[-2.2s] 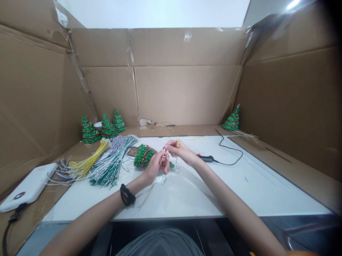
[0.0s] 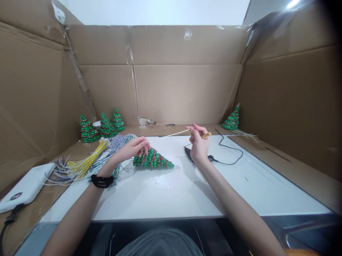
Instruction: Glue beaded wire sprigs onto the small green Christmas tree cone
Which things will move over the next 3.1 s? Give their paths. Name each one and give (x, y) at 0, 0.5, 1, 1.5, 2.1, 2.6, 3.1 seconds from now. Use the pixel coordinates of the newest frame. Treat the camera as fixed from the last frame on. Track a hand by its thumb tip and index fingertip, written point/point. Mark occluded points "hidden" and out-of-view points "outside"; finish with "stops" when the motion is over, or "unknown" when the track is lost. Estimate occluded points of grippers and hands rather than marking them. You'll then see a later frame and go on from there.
wooden-handled awl: (205, 136) (198, 146) (162, 156) (167, 152) (163, 155) stops
thin pale beaded wire sprig: (172, 135) (151, 134) (156, 151) hidden hidden (136, 172) (137, 172)
left hand: (149, 142)/(149, 148) (144, 136)/(141, 138) (156, 151)/(155, 154) (139, 158)/(133, 167) (147, 146)/(143, 155) (150, 147)/(141, 157) (149, 154)/(144, 156)
right hand: (192, 128)/(193, 127) (194, 137)/(189, 125) (163, 152)/(159, 154) (163, 150)/(161, 150) (160, 154)/(159, 154) stops

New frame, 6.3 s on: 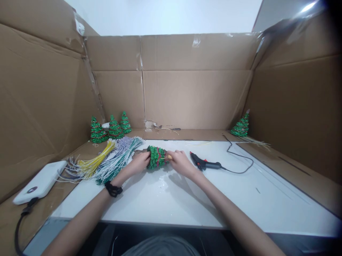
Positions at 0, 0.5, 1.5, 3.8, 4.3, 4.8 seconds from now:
black hot glue gun: (203, 164) (203, 164) (203, 164) (183, 168) stops
wooden-handled awl: (169, 156) (165, 158) (164, 159) (190, 169) (187, 167) (186, 167)
right hand: (173, 159)/(168, 161) (167, 158)/(165, 160) (166, 160)/(164, 159) (183, 168)/(187, 170) stops

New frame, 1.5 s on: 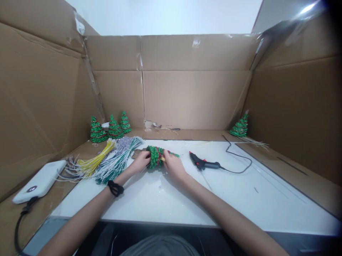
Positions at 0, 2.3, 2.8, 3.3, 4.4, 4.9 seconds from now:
black hot glue gun: (201, 163) (182, 167) (179, 166) (179, 167) (200, 163) (203, 164)
wooden-handled awl: (163, 159) (189, 169) (186, 167) (186, 167) (206, 159) (173, 150)
right hand: (165, 159)/(163, 158) (182, 168)/(186, 170) (180, 167)/(186, 169) (182, 167)/(185, 170) (208, 165)/(203, 159) (166, 148)/(167, 151)

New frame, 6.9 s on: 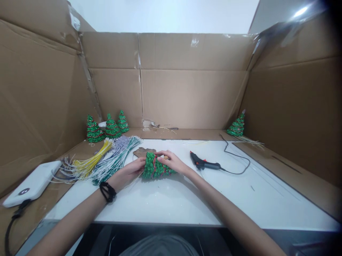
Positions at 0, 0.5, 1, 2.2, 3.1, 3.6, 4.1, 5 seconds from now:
wooden-handled awl: (166, 157) (165, 158) (164, 157) (163, 158) (159, 158) stops

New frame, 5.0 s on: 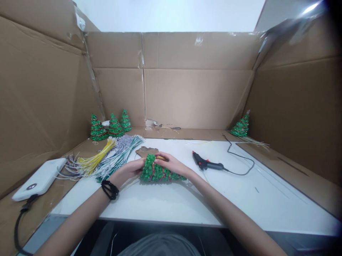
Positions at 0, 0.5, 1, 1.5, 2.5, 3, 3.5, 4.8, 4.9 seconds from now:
wooden-handled awl: (161, 158) (160, 157) (160, 157) (160, 157) (160, 157) (160, 158) hidden (167, 176) (165, 176)
left hand: (156, 160)/(161, 156) (157, 161)/(161, 159) (156, 163)/(161, 162) (157, 163)/(161, 161) (158, 163)/(161, 161) (158, 163)/(162, 162) (158, 166)/(162, 167) (157, 169)/(160, 170) (157, 169)/(160, 170)
right hand: (155, 160)/(151, 157) (156, 160)/(151, 159) (156, 160)/(150, 158) (157, 161)/(151, 156) (156, 163)/(152, 158) (157, 164)/(153, 158) (164, 151)/(161, 147) (163, 169)/(162, 174) (164, 168)/(162, 173)

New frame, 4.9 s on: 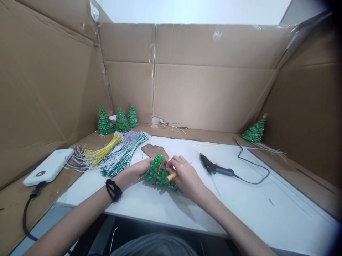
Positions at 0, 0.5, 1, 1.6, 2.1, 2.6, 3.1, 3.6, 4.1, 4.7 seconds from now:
small green Christmas tree with red garland: (162, 176) (162, 176) (167, 177) (168, 176) (166, 182) (166, 181) (165, 180) (165, 176) stops
wooden-handled awl: (172, 176) (171, 178) (229, 153) (210, 156) (210, 187) (200, 187) (198, 189) (186, 160) (178, 153) (177, 144)
left hand: (163, 168)/(166, 169) (163, 168)/(167, 169) (163, 168)/(166, 169) (165, 167)/(167, 170) (165, 173)/(167, 175) (165, 172)/(165, 174) (165, 172)/(166, 173) (168, 165)/(171, 172) (167, 167)/(171, 173) (159, 154)/(162, 170)
right hand: (171, 168)/(168, 173) (173, 168)/(169, 172) (209, 142)/(207, 147) (196, 145)/(197, 159) (189, 168)/(193, 187) (179, 171)/(188, 188) (177, 171)/(185, 185) (170, 150)/(177, 171) (164, 147)/(173, 163) (171, 147)/(173, 162)

